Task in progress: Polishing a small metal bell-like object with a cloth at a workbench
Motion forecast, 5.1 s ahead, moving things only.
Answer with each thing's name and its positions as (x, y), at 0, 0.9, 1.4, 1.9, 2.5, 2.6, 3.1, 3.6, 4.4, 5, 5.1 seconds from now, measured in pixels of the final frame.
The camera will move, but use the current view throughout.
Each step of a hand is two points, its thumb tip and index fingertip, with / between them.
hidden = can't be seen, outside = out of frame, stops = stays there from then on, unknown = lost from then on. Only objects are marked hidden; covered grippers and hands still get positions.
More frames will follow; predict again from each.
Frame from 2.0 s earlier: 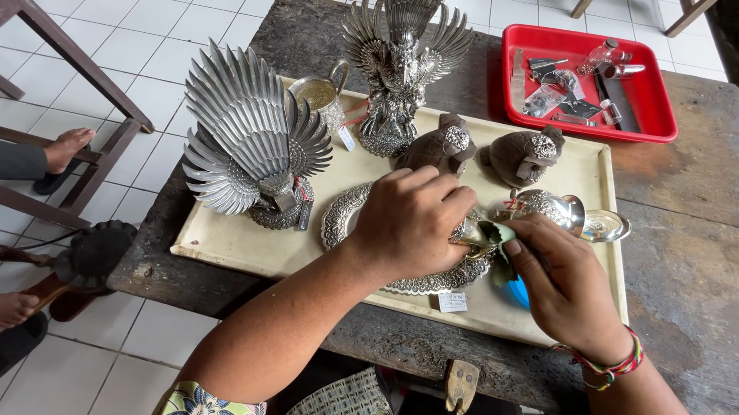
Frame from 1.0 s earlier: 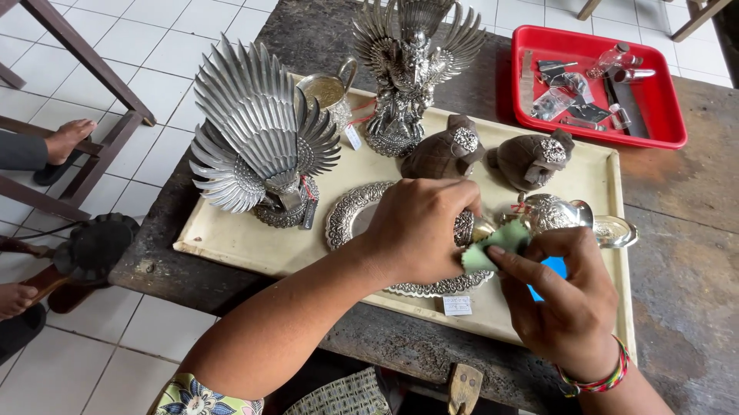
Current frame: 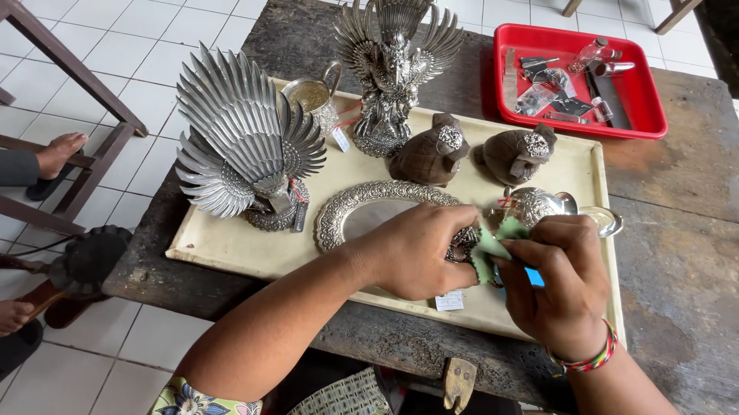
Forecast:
small gold and silver figurine: (462, 243) (455, 248) (453, 245) (451, 240) (453, 233) (454, 228) (455, 234) (463, 236) (461, 230) stops
green polishing cloth: (494, 246) (481, 264) (480, 271) (479, 257) (482, 234) (491, 235) (509, 253) (519, 250) (510, 244) (504, 253) (493, 263)
left hand: (477, 272)/(488, 250) (447, 267)/(449, 242) (448, 277)/(463, 238) (454, 268)/(464, 231) (496, 254)/(470, 223) (488, 243)/(470, 219) (500, 244)/(496, 251) (503, 245)/(508, 242) (494, 239)/(490, 230) (493, 228)/(479, 246) (487, 228)/(478, 240)
right hand: (504, 252)/(515, 244) (500, 274)/(482, 262) (495, 277)/(480, 267) (494, 267)/(485, 253) (498, 255)/(486, 240) (496, 252)/(493, 225) (504, 271)/(520, 244) (517, 267)/(539, 239) (515, 263)/(534, 230) (505, 267)/(524, 223) (510, 263)/(522, 222)

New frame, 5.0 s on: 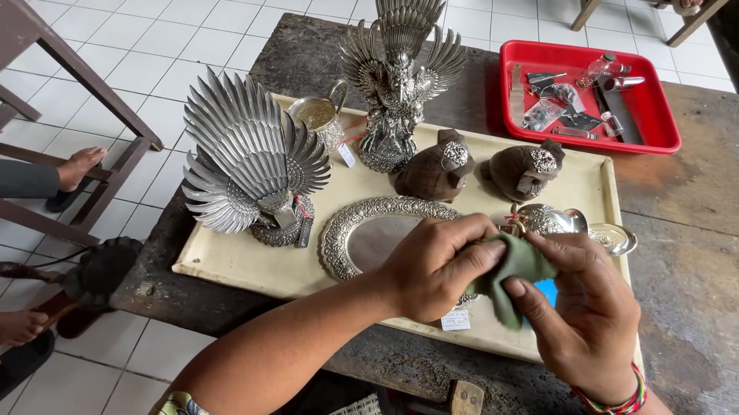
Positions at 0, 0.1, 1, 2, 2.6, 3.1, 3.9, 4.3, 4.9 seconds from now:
small gold and silver figurine: (473, 246) (473, 246) (473, 249) (469, 247) (469, 243) (472, 241) (495, 234) (487, 239) (493, 244)
green polishing cloth: (513, 272) (501, 282) (517, 264) (510, 264) (509, 251) (516, 259) (514, 259) (508, 275) (520, 283)
left hand: (500, 246)/(486, 264) (494, 246)/(485, 258) (513, 255)/(486, 248) (499, 255)/(476, 241) (504, 242)/(472, 245) (501, 241)/(468, 244) (500, 238)/(472, 244) (498, 245)/(475, 236) (508, 262)/(475, 246)
right hand: (513, 286)/(532, 240) (519, 283)/(531, 240) (597, 283)/(551, 243) (521, 268)/(524, 246) (514, 269)/(525, 247) (549, 262)/(522, 236) (534, 271)/(519, 239) (525, 275)/(498, 242) (537, 275)/(535, 285)

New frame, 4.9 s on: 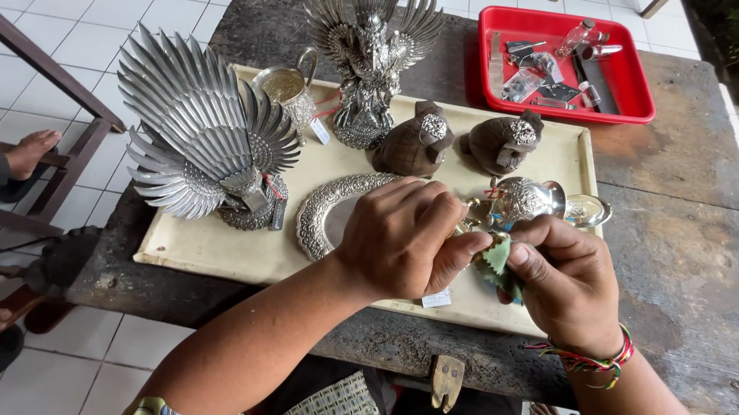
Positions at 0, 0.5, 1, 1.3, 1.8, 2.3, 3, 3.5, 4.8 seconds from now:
small gold and silver figurine: (469, 222) (473, 232) (473, 248) (472, 251) (470, 248) (471, 246) (469, 255) (473, 238) (469, 230)
green polishing cloth: (498, 261) (493, 268) (490, 261) (491, 262) (490, 262) (489, 257) (497, 266) (548, 223) (497, 224)
left hand: (484, 241)/(451, 225) (485, 244)/(455, 227) (481, 233)/(451, 228) (479, 232)/(454, 226) (474, 226)/(449, 225) (477, 227)/(448, 224) (473, 227)/(455, 225) (470, 224)/(449, 227) (470, 213)/(443, 213)
right hand: (514, 252)/(513, 262) (510, 262)/(482, 236) (502, 267)/(499, 275) (501, 267)/(495, 268) (502, 262)/(491, 270) (504, 260)/(500, 275) (502, 263)/(513, 294) (522, 221)/(550, 226) (522, 243)/(533, 218)

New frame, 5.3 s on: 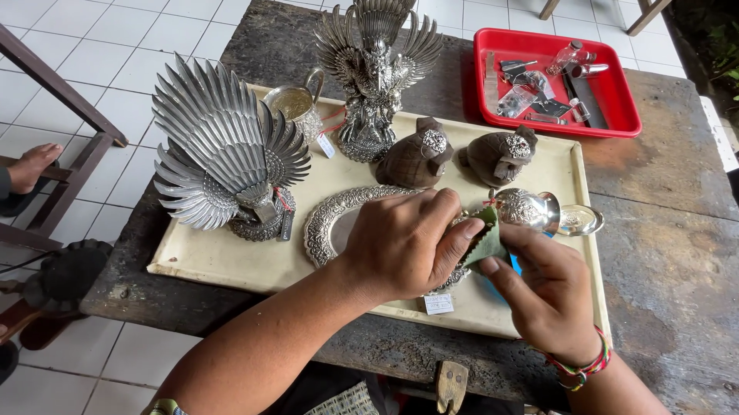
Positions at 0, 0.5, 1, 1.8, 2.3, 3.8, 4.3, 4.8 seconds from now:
small gold and silver figurine: (462, 240) (472, 234) (469, 230) (475, 234) (467, 228) (442, 227) (438, 237) (432, 228)
green polishing cloth: (485, 239) (486, 250) (488, 255) (493, 271) (493, 259) (608, 225) (530, 211) (521, 216)
left hand: (477, 224)/(448, 222) (476, 232)/(452, 228) (481, 238)/(454, 230) (480, 240)/(450, 234) (478, 239)/(450, 230) (446, 176)/(446, 217) (459, 192)/(473, 205) (449, 181)/(469, 213)
right hand: (485, 261)/(482, 236) (493, 267)/(500, 261) (496, 274)/(481, 247) (493, 273)/(499, 278) (493, 268)/(496, 269) (642, 241)/(611, 252) (538, 226)/(523, 222) (521, 228)/(525, 229)

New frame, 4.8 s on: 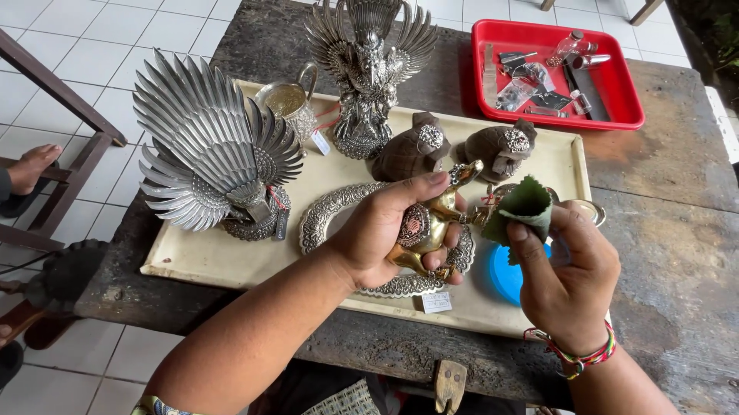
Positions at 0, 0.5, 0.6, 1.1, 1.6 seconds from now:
small gold and silver figurine: (427, 225) (440, 241) (441, 243) (452, 224) (452, 229)
green polishing cloth: (520, 211) (579, 190) (591, 190) (531, 213) (591, 204)
left hand: (444, 176)/(465, 209) (464, 204)/(463, 219) (467, 206)/(462, 220) (475, 231)/(455, 218) (480, 245)/(454, 211)
right hand: (519, 223)/(523, 225) (569, 206)/(591, 199) (579, 201)/(583, 197) (539, 223)/(537, 225) (537, 232)/(580, 222)

